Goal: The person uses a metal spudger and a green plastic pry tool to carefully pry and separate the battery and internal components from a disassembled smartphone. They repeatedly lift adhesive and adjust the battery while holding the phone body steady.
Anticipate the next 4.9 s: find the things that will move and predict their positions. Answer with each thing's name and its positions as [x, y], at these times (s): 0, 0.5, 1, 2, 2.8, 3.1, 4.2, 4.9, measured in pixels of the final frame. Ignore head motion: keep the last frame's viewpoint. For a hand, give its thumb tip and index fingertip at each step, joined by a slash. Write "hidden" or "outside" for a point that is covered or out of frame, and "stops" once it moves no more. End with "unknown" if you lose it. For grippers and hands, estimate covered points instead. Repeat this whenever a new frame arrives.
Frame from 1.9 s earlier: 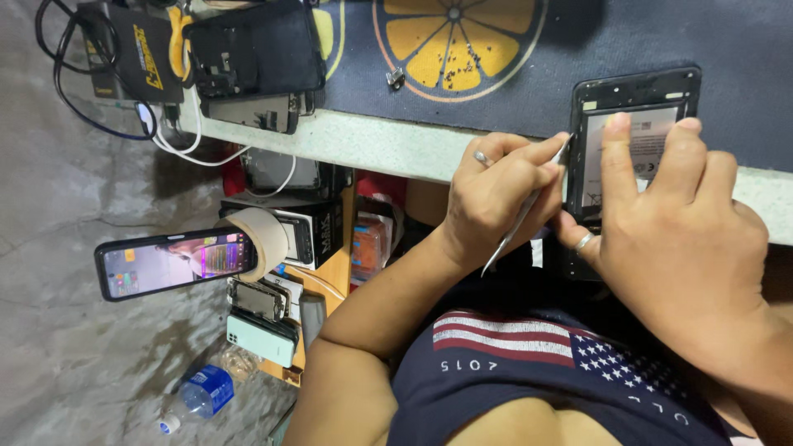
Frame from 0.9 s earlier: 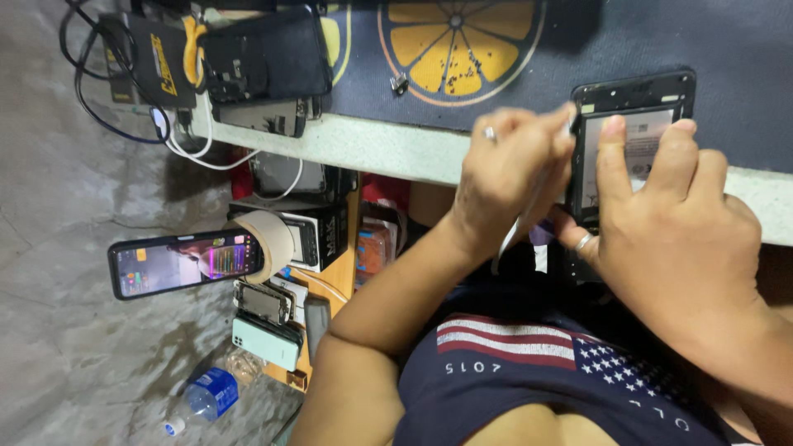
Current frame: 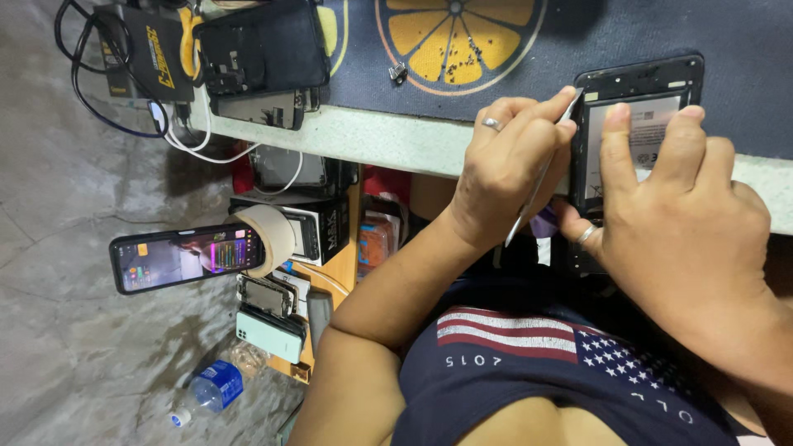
disassembled black smartphone: [632, 165] [626, 172] [635, 173] [674, 168] [679, 164] stops
metal spudger: [543, 170] [534, 187] [537, 166] [507, 186] [546, 172] [558, 163] [548, 170] [586, 140]
left hand: [560, 146]/[557, 141] [564, 144]/[558, 143] [560, 132]/[560, 123] [550, 164]/[541, 159] [575, 153]/[581, 135] [585, 141]/[594, 125] [585, 136]/[595, 130] [625, 113]/[650, 81]
right hand: [566, 222]/[617, 119] [562, 218]/[611, 119] [569, 220]/[615, 126] [633, 223]/[626, 136] [635, 216]/[632, 131] [640, 215]/[627, 132] [642, 212]/[635, 130] [645, 217]/[637, 132]

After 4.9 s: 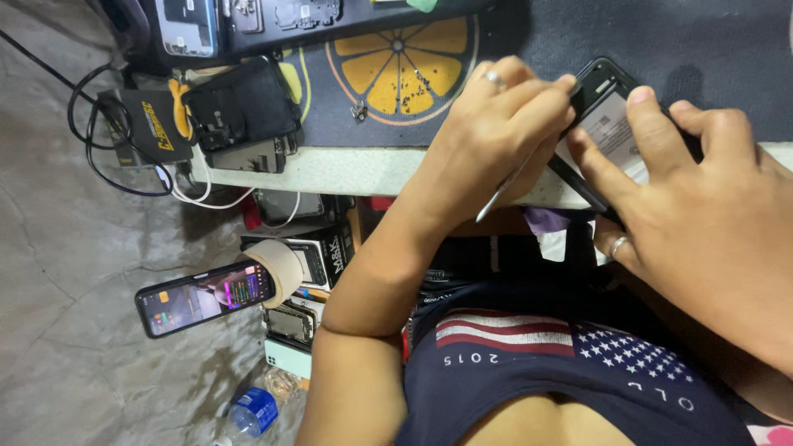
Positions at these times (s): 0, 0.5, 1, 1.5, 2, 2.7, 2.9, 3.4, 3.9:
metal spudger: [525, 156] [521, 164] [511, 175] [527, 162] [532, 147] [528, 152] [483, 197] [488, 204] [518, 162]
left hand: [559, 125]/[571, 95] [564, 127]/[577, 93] [550, 133]/[560, 126] [567, 127]/[567, 116] [571, 116]/[580, 86] [568, 114]/[577, 86] [514, 158]/[507, 167] [525, 156]/[526, 152] [557, 121]/[566, 98]

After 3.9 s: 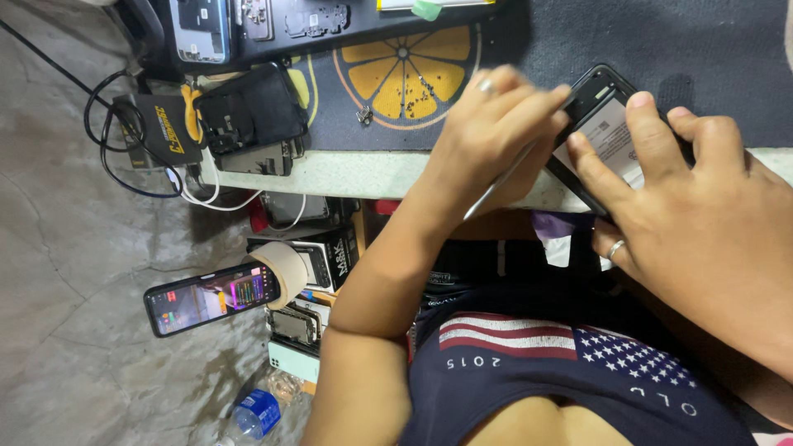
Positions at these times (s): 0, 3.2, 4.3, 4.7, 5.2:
metal spudger: [517, 160] [632, 167] [585, 180] [593, 179] [623, 138]
green toothbrush: hidden hidden [450, 187] [505, 168] [501, 186]
left hand: [555, 119]/[563, 96] outside [419, 238]/[442, 190] [464, 226]/[484, 181] [482, 235]/[503, 192]
right hand: [604, 219]/[572, 140] [617, 194]/[634, 126] [580, 212]/[580, 135] [579, 206]/[585, 127] [596, 181]/[620, 94]

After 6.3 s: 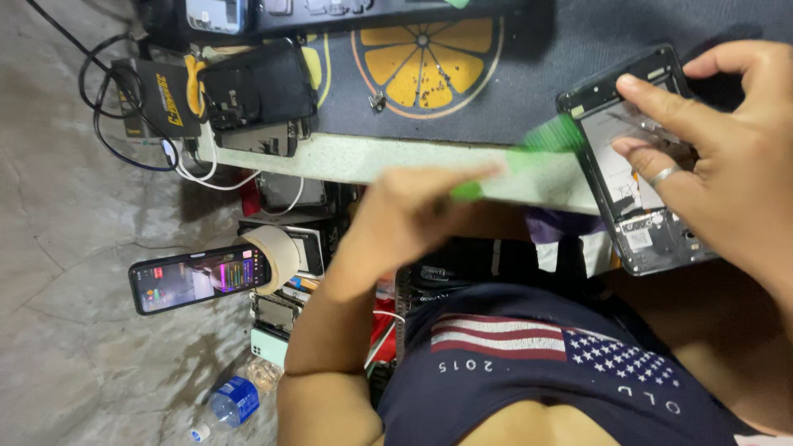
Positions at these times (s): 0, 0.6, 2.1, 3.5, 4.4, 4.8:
disassembled black smartphone: [642, 161] [634, 167] [664, 173] [649, 153] [642, 131] [642, 131]
metal spudger: [650, 130] [631, 139] [608, 186] [632, 173] [555, 264] [548, 221]
green toothbrush: [511, 161] [525, 191] [469, 105] [394, 98] [406, 90] outside
left hand: [486, 213]/[514, 182] [492, 232]/[526, 193] [457, 146]/[445, 110] [397, 155]/[385, 119] [413, 146]/[392, 111] outside
right hand: [628, 148]/[639, 99] [610, 177]/[636, 102] [611, 229]/[600, 152] [628, 219]/[613, 120] [578, 282]/[578, 246] [629, 243]/[557, 195]

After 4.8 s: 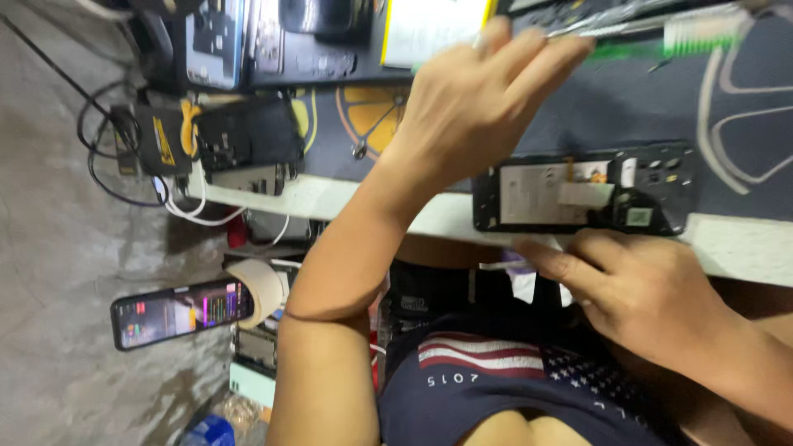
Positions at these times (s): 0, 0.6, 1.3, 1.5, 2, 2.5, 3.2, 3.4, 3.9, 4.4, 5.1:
metal spudger: [514, 265] [554, 246] [387, 211] [414, 226] [433, 218] [431, 212] [434, 207] [428, 212] [434, 215] [436, 212] [447, 217]
green toothbrush: [632, 50] [622, 23] hidden hidden hidden hidden hidden hidden hidden hidden hidden
left hand: [533, 82]/[571, 40] [563, 256]/[574, 244] [437, 206]/[432, 191] [458, 207]/[442, 199] [464, 189]/[452, 186] [464, 187]/[452, 186] [466, 186]/[455, 185] [470, 182]/[454, 184] [470, 185]/[451, 187] [470, 189]/[454, 189] [474, 183]/[456, 187]
right hand: [584, 285]/[519, 243] [576, 260]/[571, 229] [559, 255]/[569, 228] [523, 242]/[519, 189] [509, 236]/[512, 183] [515, 236]/[513, 184] stops

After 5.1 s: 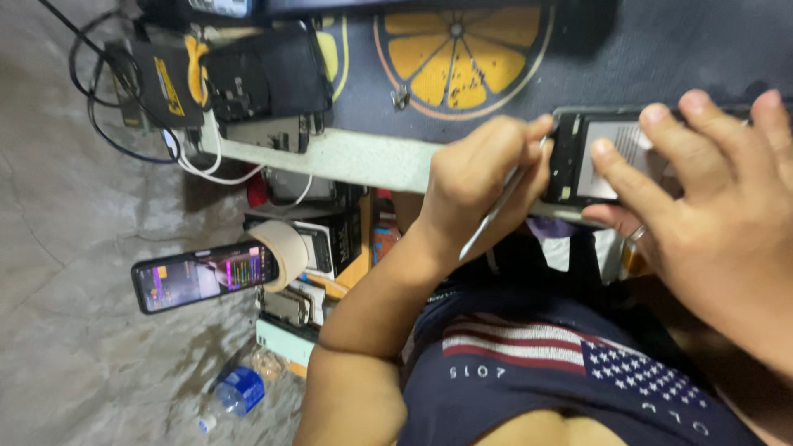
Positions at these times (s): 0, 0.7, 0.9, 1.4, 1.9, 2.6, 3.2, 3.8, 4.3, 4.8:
disassembled black smartphone: [678, 157] [680, 160] [675, 159] [687, 181] [677, 181] [679, 177] [689, 180] [713, 169] [717, 173] [712, 177]
metal spudger: [508, 191] [508, 190] [504, 177] [481, 193] [477, 181] [470, 163] [525, 157] [535, 146] [525, 149] [501, 155]
left hand: [547, 147]/[524, 153] [547, 144]/[528, 146] [545, 146]/[521, 154] [540, 164]/[518, 166] [534, 167]/[512, 165] [538, 150]/[513, 150] [587, 153]/[553, 148] [620, 145]/[587, 133] [602, 150]/[574, 139] [567, 156]/[544, 145]
right hand: [592, 211]/[602, 150] [590, 216]/[602, 151] [591, 212]/[599, 154] [602, 233]/[601, 177] [614, 235]/[608, 181] [627, 234]/[607, 184] [632, 232]/[611, 179] stops

